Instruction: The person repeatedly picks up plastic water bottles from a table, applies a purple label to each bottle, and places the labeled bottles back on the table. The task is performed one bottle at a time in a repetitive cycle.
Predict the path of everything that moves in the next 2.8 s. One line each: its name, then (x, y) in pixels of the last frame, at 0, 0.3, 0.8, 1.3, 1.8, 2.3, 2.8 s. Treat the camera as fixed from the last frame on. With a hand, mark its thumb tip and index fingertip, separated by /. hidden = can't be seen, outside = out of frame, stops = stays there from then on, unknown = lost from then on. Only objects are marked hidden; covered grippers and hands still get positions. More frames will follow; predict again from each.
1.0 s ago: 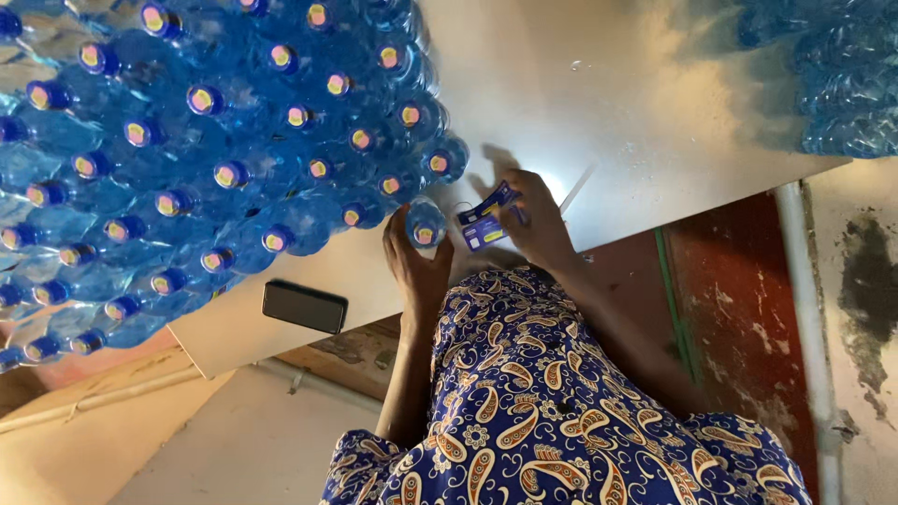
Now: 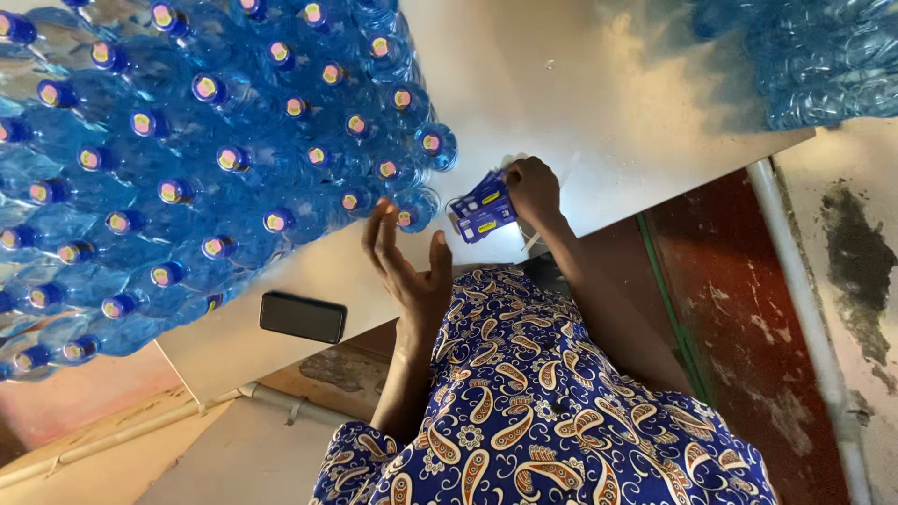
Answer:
bunch of purple labels: (481, 209) (495, 206) (510, 208) (527, 210) stops
translucent white sticker sheet: hidden hidden (542, 197) (537, 225) (546, 232) (545, 224) (531, 208)
left hand: (440, 237)/(396, 217) (482, 206)/(483, 188) (539, 193)/(537, 182) (530, 217)/(530, 215) (542, 224)/(541, 231) (527, 214)/(526, 217) (515, 200)/(511, 190)
right hand: (499, 170)/(502, 174) (535, 180)/(526, 181) (571, 208)/(565, 192) (564, 214)/(561, 212) (562, 220)/(560, 226) (558, 230)/(566, 204) (575, 276)/(589, 263)

